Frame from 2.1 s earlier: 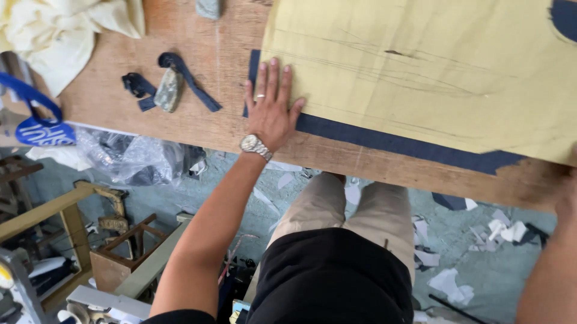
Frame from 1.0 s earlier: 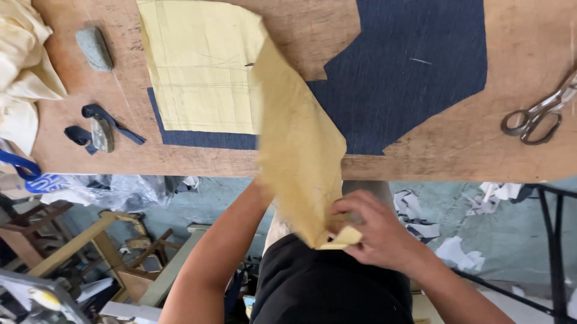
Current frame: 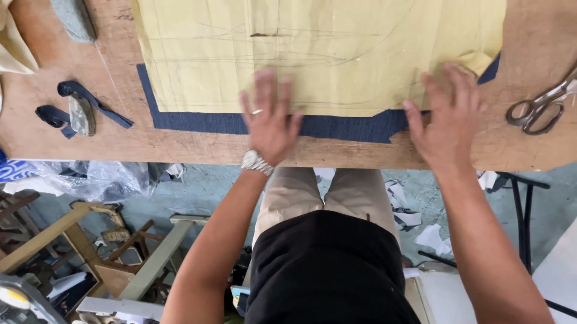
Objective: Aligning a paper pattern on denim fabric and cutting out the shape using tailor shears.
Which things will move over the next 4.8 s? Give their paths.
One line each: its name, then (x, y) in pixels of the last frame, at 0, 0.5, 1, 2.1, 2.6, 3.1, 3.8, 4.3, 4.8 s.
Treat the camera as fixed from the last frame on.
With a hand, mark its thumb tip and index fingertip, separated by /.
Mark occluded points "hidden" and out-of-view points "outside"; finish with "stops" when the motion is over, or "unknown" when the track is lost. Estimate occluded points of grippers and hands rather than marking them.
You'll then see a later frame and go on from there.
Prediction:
yellow paper pattern: (316, 45) (312, 52) (302, 47) (299, 46) (323, 34) (312, 39) (303, 46) (317, 56) (314, 52)
metal tailor shears: (550, 99) (550, 99) (550, 99) (550, 99) (550, 99) (550, 99) outside outside outside
left hand: (299, 109)/(283, 77) (221, 106)/(199, 77) (215, 128)/(197, 103) (299, 98)/(279, 68) (232, 109)/(213, 89) (222, 117)/(196, 96) (428, 102)/(429, 83) (367, 117)/(371, 101) (382, 176)/(376, 158)
right hand: (412, 98)/(430, 74) (383, 111)/(403, 85) (367, 115)/(390, 85) (473, 68)/(496, 64) (495, 54)/(518, 51) (508, 56)/(531, 49) (531, 119)/(558, 105) (571, 135)/outside outside

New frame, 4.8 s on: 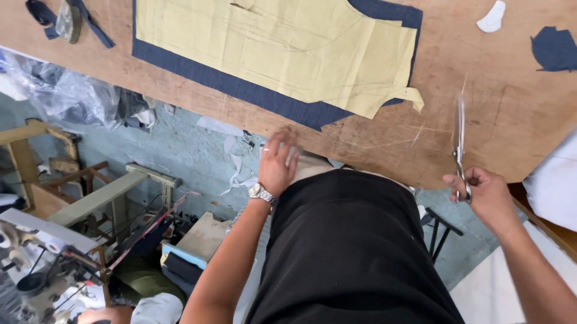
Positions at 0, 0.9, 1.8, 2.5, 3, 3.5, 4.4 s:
yellow paper pattern: (275, 38) (275, 38) (265, 31) (289, 44) (269, 30) outside outside
large blue denim piece: (266, 99) (266, 99) (266, 99) (266, 99) (266, 99) (266, 99) (293, 83)
metal tailor shears: (460, 148) (394, 166) (489, 33) (522, 45) (499, 57) stops
left hand: (296, 150)/(296, 134) (298, 126)/(301, 102) (381, 60)/(374, 37) (372, 71)/(360, 47) (282, 71)/(276, 52) outside (307, 99)/(315, 68)
right hand: (443, 177)/(460, 191) (380, 183)/(391, 196) (500, 83)/(542, 69) (506, 87)/(541, 84) (459, 74)/(474, 71) (465, 9)/(460, 23) (406, 65)/(432, 62)

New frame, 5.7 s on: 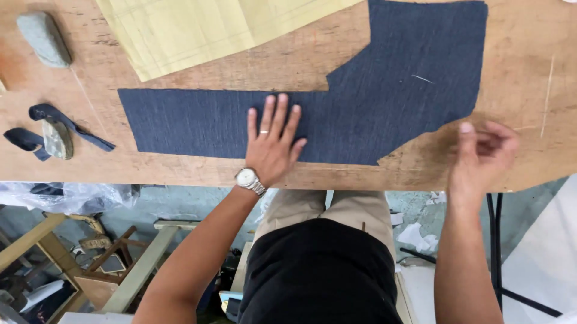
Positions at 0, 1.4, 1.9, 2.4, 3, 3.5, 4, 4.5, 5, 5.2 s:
yellow paper pattern: (212, 25) (212, 25) (246, 23) (301, 56) (300, 86) (301, 73) (299, 74) (287, 70) (270, 75) (279, 74)
large blue denim piece: (325, 121) (319, 121) (290, 153) stops
left hand: (307, 140)/(297, 106) (194, 120)/(163, 97) (129, 12)/(92, 9) (75, 44)/(43, 76) (159, 104)/(131, 86) (169, 111)/(139, 95) (198, 125)/(167, 104) (193, 125)/(161, 104) (405, 116)/(387, 93) (441, 129)/(418, 97)
right hand: (462, 125)/(481, 127) (370, 154)/(380, 120) unknown

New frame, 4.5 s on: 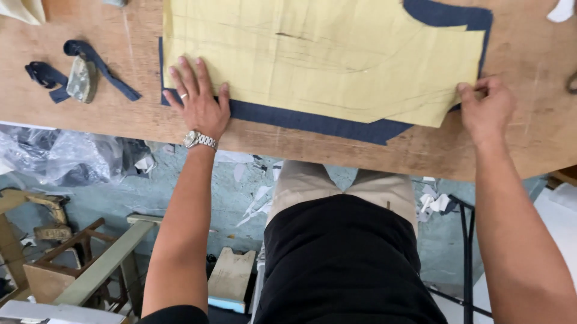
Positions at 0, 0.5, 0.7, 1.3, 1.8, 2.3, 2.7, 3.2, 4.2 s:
yellow paper pattern: (320, 50) (298, 50) (307, 47) (309, 49) (305, 71) (320, 61) (337, 69) (311, 63) (333, 88)
metal tailor shears: (572, 83) (572, 83) (572, 83) (572, 83) outside outside outside outside (544, 23)
left hand: (226, 85)/(199, 58) (422, 99)/(409, 77) (451, 113)/(435, 83) (471, 106)/(450, 83) (448, 107)/(455, 95) (453, 103)/(457, 93) (455, 105)/(459, 95) (454, 109)/(459, 87) (473, 73)/(445, 51)
right hand: (463, 85)/(475, 89) (457, 93)/(465, 87) (460, 91)/(464, 83) (475, 74)/(472, 61) (576, 88)/outside (486, 101)/(482, 92) outside outside (571, 58)/outside

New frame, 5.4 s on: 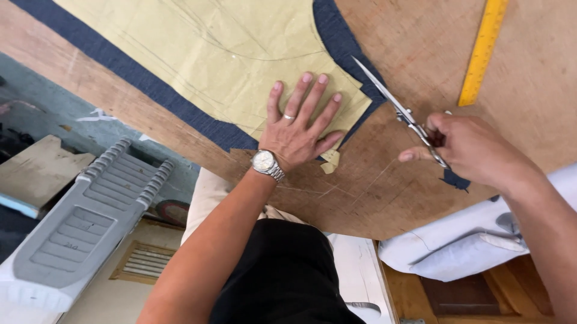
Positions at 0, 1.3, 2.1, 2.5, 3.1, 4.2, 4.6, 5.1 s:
yellow paper pattern: (225, 45) (213, 23) (219, 29) (214, 22) (239, 43) (208, 37) (195, 39) outside
metal tailor shears: (406, 117) (394, 61) (505, 8) (505, 8) (505, 8) (518, 54) (453, 51) (442, 39)
white tailor's chalk: hidden hidden (429, 117) (454, 26) (323, 43) outside stops
thin denim strip: hidden (393, 28) (392, 23) outside outside stops
yellow ruler: (482, 50) (482, 50) (482, 50) outside (486, 48) stops
left hand: (349, 131)/(341, 92) (348, 124)/(346, 86) (342, 111)/(335, 105) (351, 112)/(337, 101) (359, 111)/(331, 90) (332, 113)/(323, 118) (185, 136)/(189, 140) (175, 3)/outside
right hand: (399, 159)/(443, 150) (376, 111)/(415, 110) (410, 110)/(428, 111) (431, 26)/(444, 25) (330, 34)/(333, 32) (492, 103)/(525, 93) (494, 94)/(524, 47) (469, 88)/(507, 39)

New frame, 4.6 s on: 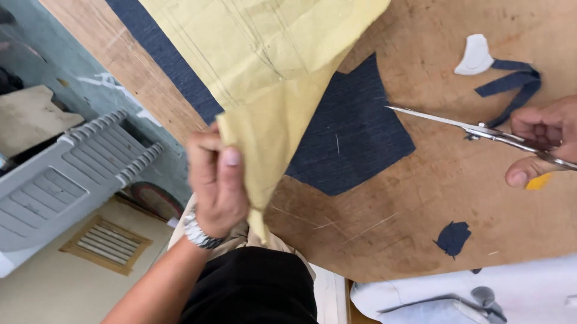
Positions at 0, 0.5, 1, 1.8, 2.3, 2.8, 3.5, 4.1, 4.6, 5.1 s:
yellow paper pattern: (266, 63) (567, 40) (480, 8) (440, 0) stops
large blue denim piece: (329, 131) (329, 131) (329, 131) (252, 97) (255, 98) (255, 89) (243, 72) (251, 104) (263, 115) (248, 69)
metal tailor shears: (482, 132) (479, 121) (467, 131) (427, 125) (404, 124) (373, 115) (433, 170) (402, 215) (397, 222) (397, 222)
angular denim offcut: hidden hidden hidden (370, 82) (370, 82) (370, 82) (384, 44) hidden hidden outside
left hand: (229, 153)/(229, 156) (291, 46)/(264, 29) (470, 40)/outside (360, 171)/(371, 148) (361, 168)/(374, 146) (366, 165)/(376, 144) (361, 116)/(382, 96) (291, 76)/(313, 39) (155, 54)/(159, 2) outside
right hand: (508, 180)/(543, 147) (489, 170)/(533, 137) (476, 174)/(523, 145) (440, 175)/(487, 144) (418, 176)/(458, 147) (377, 163)/(420, 144) (405, 201)/(427, 202) (381, 224)/(395, 219) (326, 202)/(373, 205) (237, 201)/(254, 199)

